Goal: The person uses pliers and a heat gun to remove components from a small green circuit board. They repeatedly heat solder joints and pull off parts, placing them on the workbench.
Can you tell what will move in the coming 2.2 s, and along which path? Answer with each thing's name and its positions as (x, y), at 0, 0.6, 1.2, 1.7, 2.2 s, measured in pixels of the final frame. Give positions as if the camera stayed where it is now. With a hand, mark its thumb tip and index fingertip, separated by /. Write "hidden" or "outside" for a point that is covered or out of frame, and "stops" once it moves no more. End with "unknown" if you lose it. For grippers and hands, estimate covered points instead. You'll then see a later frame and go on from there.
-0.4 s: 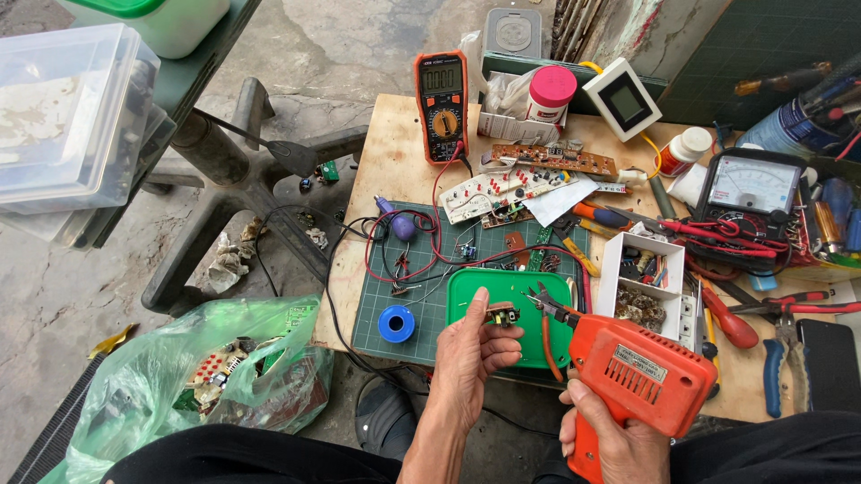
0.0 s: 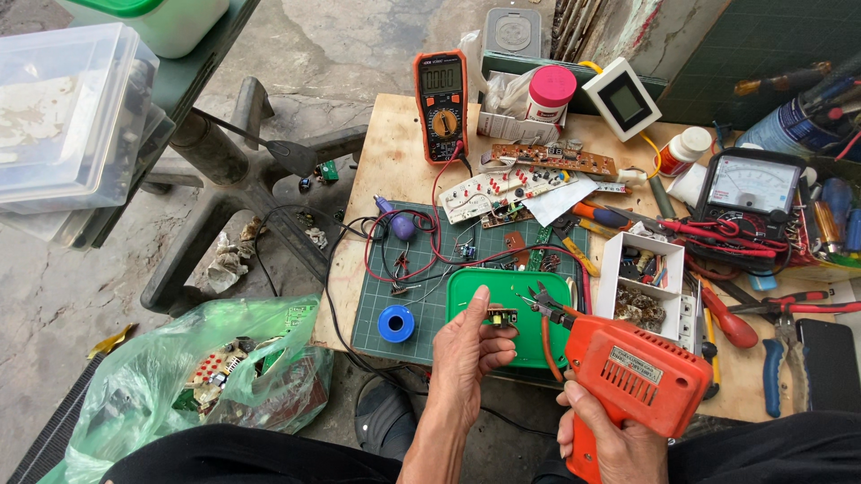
left hand: (483, 290)/(500, 307) (501, 295)/(487, 330) (503, 293)/(491, 323) (494, 294)/(505, 306) (487, 292)/(513, 293)

